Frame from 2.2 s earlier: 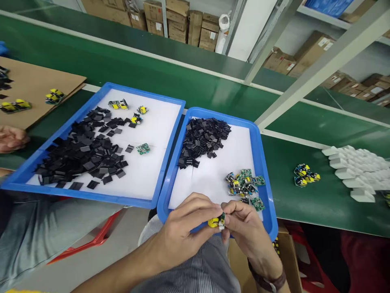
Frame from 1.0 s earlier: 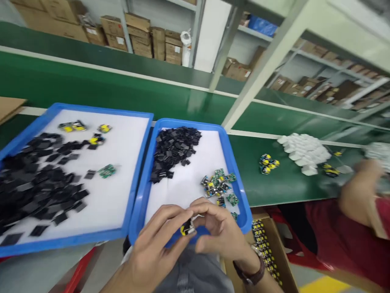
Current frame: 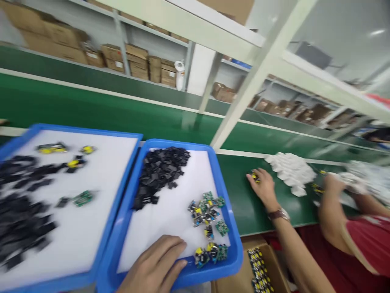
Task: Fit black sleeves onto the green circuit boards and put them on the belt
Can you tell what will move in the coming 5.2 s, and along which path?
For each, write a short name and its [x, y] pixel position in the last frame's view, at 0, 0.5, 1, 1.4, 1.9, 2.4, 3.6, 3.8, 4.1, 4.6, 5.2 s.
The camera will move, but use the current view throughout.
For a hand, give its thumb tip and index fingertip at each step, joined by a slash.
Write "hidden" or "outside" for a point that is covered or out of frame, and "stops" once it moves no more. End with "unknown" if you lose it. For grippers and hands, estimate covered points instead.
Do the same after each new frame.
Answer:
green circuit board with yellow parts: [255, 177] [260, 190] stops
green circuit board with yellow parts: [200, 257] [200, 257] [201, 264] [174, 246] [171, 252] [164, 245] [165, 257] [165, 259] [167, 262] [168, 270] [168, 280]
black sleeve: hidden hidden hidden [162, 228] [163, 220] [177, 248] [172, 253] [172, 254] [172, 260] [175, 271] [173, 279]
right hand: [250, 175]/[252, 172] [208, 261]/[200, 251] [206, 266]/[202, 274] [177, 255]/[170, 247] [168, 219]/[166, 224] [182, 247]/[177, 245] [172, 254]/[173, 256] [172, 258]/[174, 263] [174, 261]/[175, 266] [180, 276]/[179, 260] [174, 288]/[179, 265]

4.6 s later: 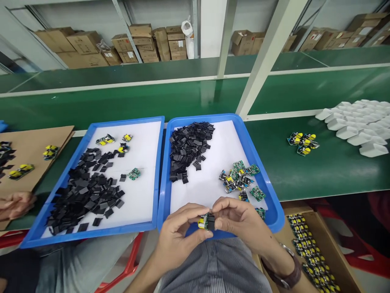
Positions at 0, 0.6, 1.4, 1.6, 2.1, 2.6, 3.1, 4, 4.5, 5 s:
green circuit board with yellow parts: [205, 221] [205, 228] [288, 165] [291, 150] hidden hidden hidden hidden hidden hidden
green circuit board with yellow parts: hidden hidden [248, 208] [248, 208] [244, 207] [199, 208] [199, 204] [203, 207] [203, 209] [206, 212]
black sleeve: hidden hidden hidden hidden hidden [201, 172] [216, 201] [209, 205] [209, 207] [211, 210]
left hand: [211, 234]/[209, 211] [213, 242]/[212, 219] [229, 218]/[237, 209] [237, 218]/[246, 210] [240, 220]/[247, 216] [197, 208]/[206, 197] [202, 212]/[201, 193] [201, 215]/[205, 196] [205, 219]/[206, 201] [207, 220]/[209, 203]
right hand: [215, 226]/[213, 214] [212, 234]/[214, 218] [293, 161]/[289, 158] [294, 148]/[294, 145] [206, 174]/[200, 168] [203, 173]/[199, 174] [221, 203]/[217, 202] [215, 209]/[205, 202] [212, 211]/[206, 207] [212, 212]/[209, 212]

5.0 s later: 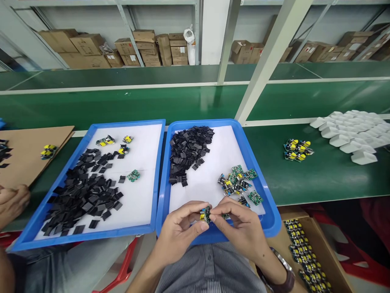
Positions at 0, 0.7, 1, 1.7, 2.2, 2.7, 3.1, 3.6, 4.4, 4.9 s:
green circuit board with yellow parts: [205, 215] [204, 214] [200, 213] [194, 215] [198, 221] [198, 218] [191, 211] [194, 215] [197, 225] [197, 224]
black sleeve: [210, 213] [208, 212] [208, 208] [202, 208] [206, 218] [206, 214] [207, 217] [203, 213] [208, 219] [205, 220]
left hand: [206, 223]/[208, 206] [208, 223]/[208, 203] [202, 219]/[203, 203] [199, 218]/[199, 203] [205, 228]/[206, 211] [202, 222]/[202, 206] [196, 220]/[193, 203] [200, 223]/[196, 209] [205, 227]/[201, 212] [204, 227]/[205, 214]
right hand: [212, 215]/[209, 215] [208, 212]/[205, 209] [207, 221]/[206, 203] [203, 220]/[197, 206] [208, 220]/[207, 217] [210, 214]/[210, 217] [213, 216]/[212, 214] [205, 215]/[205, 213] [208, 218]/[212, 217] [209, 221]/[205, 221]

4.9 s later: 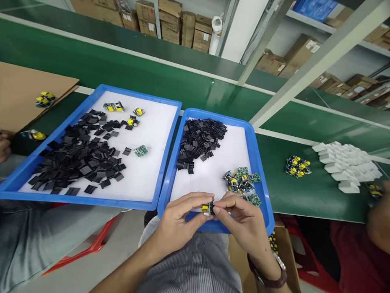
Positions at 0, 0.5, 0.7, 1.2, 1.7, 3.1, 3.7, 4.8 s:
green circuit board with yellow parts: [208, 209] [205, 206] [206, 207] [204, 205] [205, 206] [290, 176] stops
left hand: [207, 214]/[214, 202] [208, 215]/[215, 199] [208, 215]/[217, 200] [208, 211]/[215, 195] [206, 209]/[215, 194] [201, 209]/[204, 201] [201, 213]/[201, 204] [200, 209]/[205, 192]
right hand: [216, 209]/[214, 208] [217, 206]/[215, 210] [217, 206]/[216, 210] [215, 207]/[212, 199] [211, 216]/[211, 204] [206, 178]/[203, 178] [205, 164]/[202, 169] [209, 167]/[208, 171]

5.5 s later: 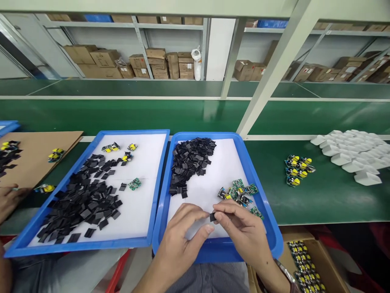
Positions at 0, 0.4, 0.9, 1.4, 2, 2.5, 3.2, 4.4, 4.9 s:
green circuit board with yellow parts: [196, 220] [195, 214] [198, 215] [201, 222] [202, 231] [201, 230] [203, 230] stops
black sleeve: [213, 216] [214, 226] [226, 227] [219, 228] [212, 230] [208, 228] [207, 229] [207, 230] [210, 228]
left hand: [207, 224]/[211, 219] [210, 228]/[211, 241] [197, 224]/[202, 205] [194, 222]/[202, 213] [204, 242]/[200, 220] [199, 237]/[204, 223] [205, 242]/[208, 223] [204, 242]/[206, 228] [202, 239]/[207, 220]
right hand: [216, 216]/[211, 211] [219, 230]/[213, 229] [233, 228]/[230, 226] [225, 231]/[222, 229] [216, 233]/[214, 231] [212, 231]/[209, 228] [210, 230]/[207, 229] [209, 231]/[207, 238] [213, 242]/[210, 226]

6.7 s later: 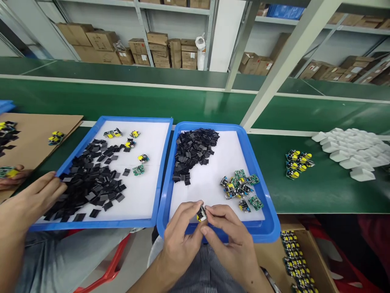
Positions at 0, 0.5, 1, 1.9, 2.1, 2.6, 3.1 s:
green circuit board with yellow parts: [202, 214] [291, 183] [294, 166] hidden hidden hidden hidden
green circuit board: [138, 170] [138, 170] [138, 170] [147, 182] [147, 183] [144, 182] [144, 182]
green circuit board with yellow parts: hidden hidden hidden [225, 192] [222, 189] [193, 210] [191, 212]
right hand: [207, 229]/[204, 218] [299, 182]/[296, 186] [290, 167]/[294, 163] [223, 196]/[219, 186] [227, 191]/[219, 187] [200, 205]/[191, 203] [191, 185]/[193, 190]

